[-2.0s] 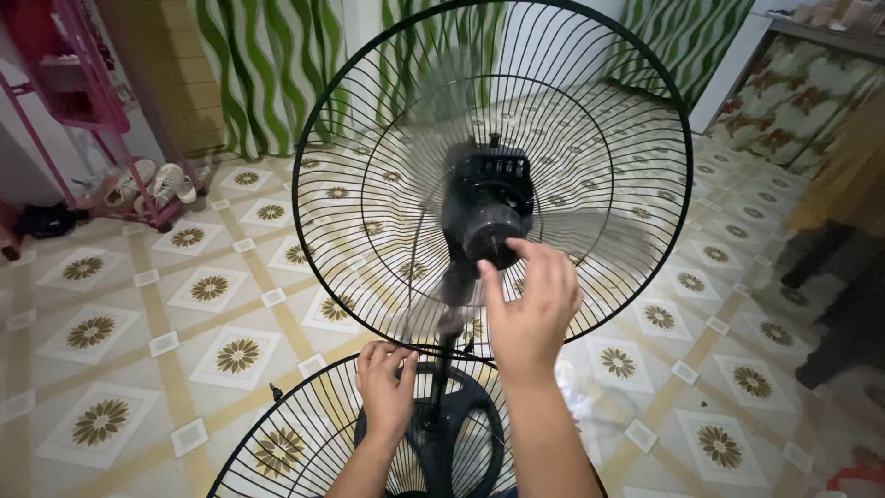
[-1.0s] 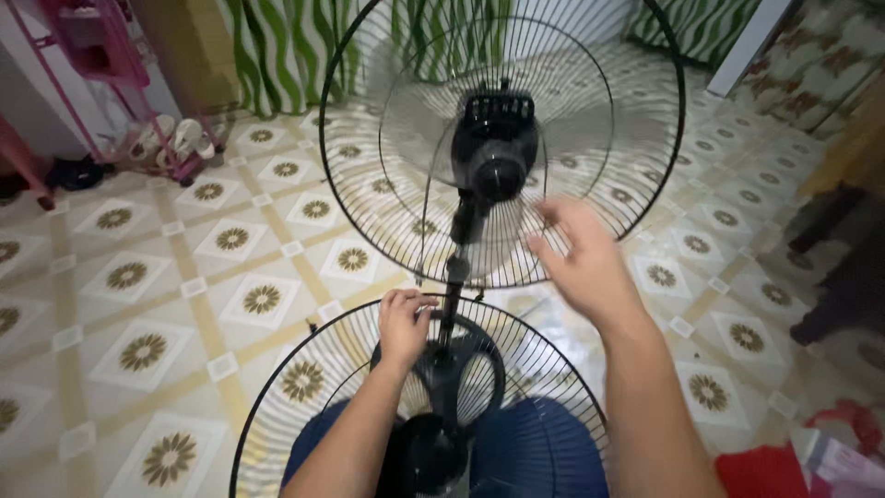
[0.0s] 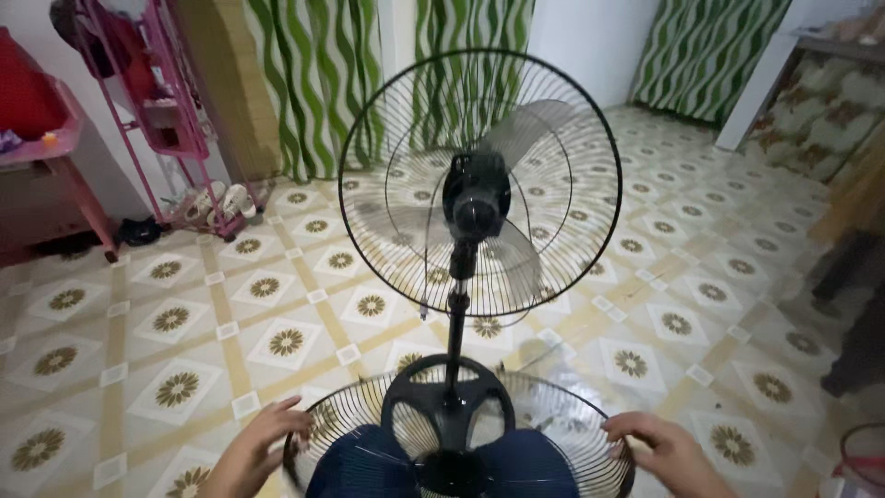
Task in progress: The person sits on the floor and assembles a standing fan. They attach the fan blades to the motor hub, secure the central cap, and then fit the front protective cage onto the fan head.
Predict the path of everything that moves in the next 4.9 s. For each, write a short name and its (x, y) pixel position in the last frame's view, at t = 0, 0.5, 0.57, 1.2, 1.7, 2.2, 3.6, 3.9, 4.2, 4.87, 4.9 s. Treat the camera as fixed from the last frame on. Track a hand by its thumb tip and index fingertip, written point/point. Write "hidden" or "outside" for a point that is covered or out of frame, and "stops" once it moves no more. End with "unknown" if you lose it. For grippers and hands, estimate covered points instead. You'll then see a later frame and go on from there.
black wire front fan cage: (456, 450) (483, 261) (483, 248) (481, 212) (490, 210) (478, 199) (476, 205) (476, 206) (474, 208) (482, 205) (481, 205)
left hand: (297, 449)/(308, 426) (308, 232)/(324, 217) (309, 216)/(324, 203) (319, 177)/(331, 176) (371, 86)/(379, 73) (386, 62)/(400, 51) (412, 59)/(426, 49) (413, 60)/(429, 48) (413, 64)/(425, 53) stops
right hand: (618, 451)/(612, 434) (672, 273)/(659, 272) (666, 261)/(653, 262) (649, 210)/(642, 213) (620, 269)/(615, 269) (577, 291)/(576, 286) (553, 312)/(551, 310) stops

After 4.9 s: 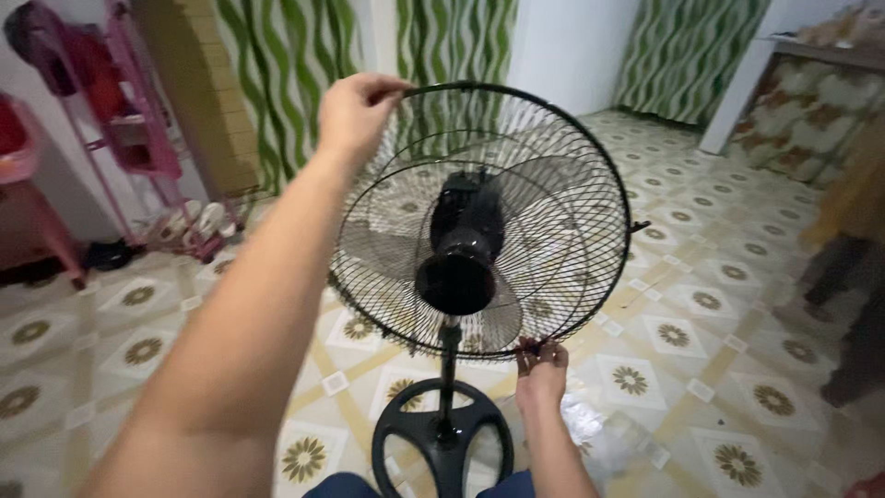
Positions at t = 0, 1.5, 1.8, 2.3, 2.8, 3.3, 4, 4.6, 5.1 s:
black wire front fan cage: (472, 238) (469, 238) (454, 227) (461, 236) (469, 233) (466, 231) (478, 238) stops
left hand: (396, 97)/(406, 87) (384, 351)/(388, 338) (400, 350)/(404, 338) (407, 354)/(412, 344) (410, 360)/(412, 343) (412, 362)/(412, 343) (373, 361)/(378, 353) (296, 221)/(295, 202) (290, 204)/(315, 207)
right hand: (548, 344)/(549, 344) (544, 359)/(539, 347) (550, 352)/(544, 344) (597, 239)/(656, 224) (595, 230)/(655, 217) (608, 221)/(652, 207) (649, 214)/(611, 220) (644, 206)/(603, 211) (648, 209)/(604, 215)

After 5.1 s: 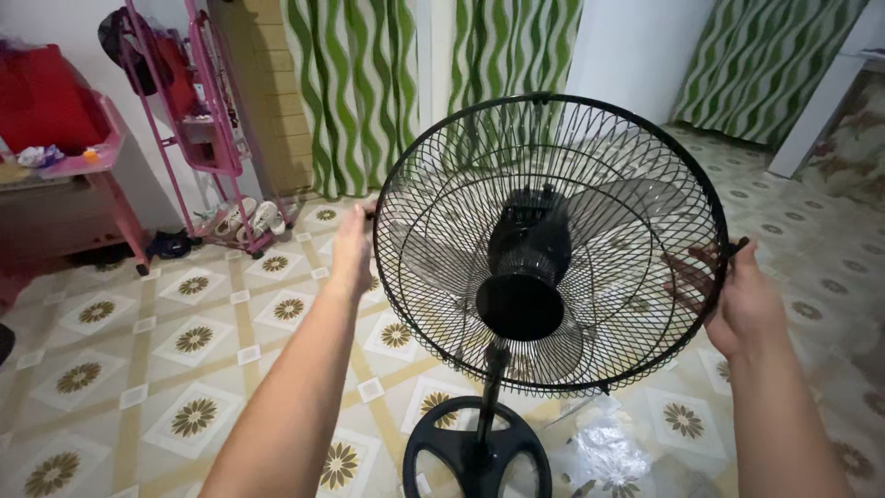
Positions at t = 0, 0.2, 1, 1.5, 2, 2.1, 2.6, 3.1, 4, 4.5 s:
black wire front fan cage: (542, 257) (541, 259) (529, 255) (529, 252) (528, 249) (532, 245) (531, 246) (525, 248) (516, 313) (542, 255)
left hand: (355, 208)/(379, 212) (348, 212)/(381, 221) (364, 216)/(383, 218) (347, 239)/(362, 239) (434, 358)/(443, 350) (441, 360)/(448, 347) (445, 362)/(447, 349) (431, 364)/(444, 353) (426, 407)/(445, 397) (447, 383)/(443, 363)
right hand: (753, 239)/(693, 242) (755, 242)/(693, 239) (742, 237)/(695, 238) (774, 273)/(730, 258) (619, 393)/(588, 377) (627, 392)/(590, 372) (617, 379)/(599, 367) (616, 374)/(595, 354) (618, 416)/(594, 402) (612, 388)/(603, 374)

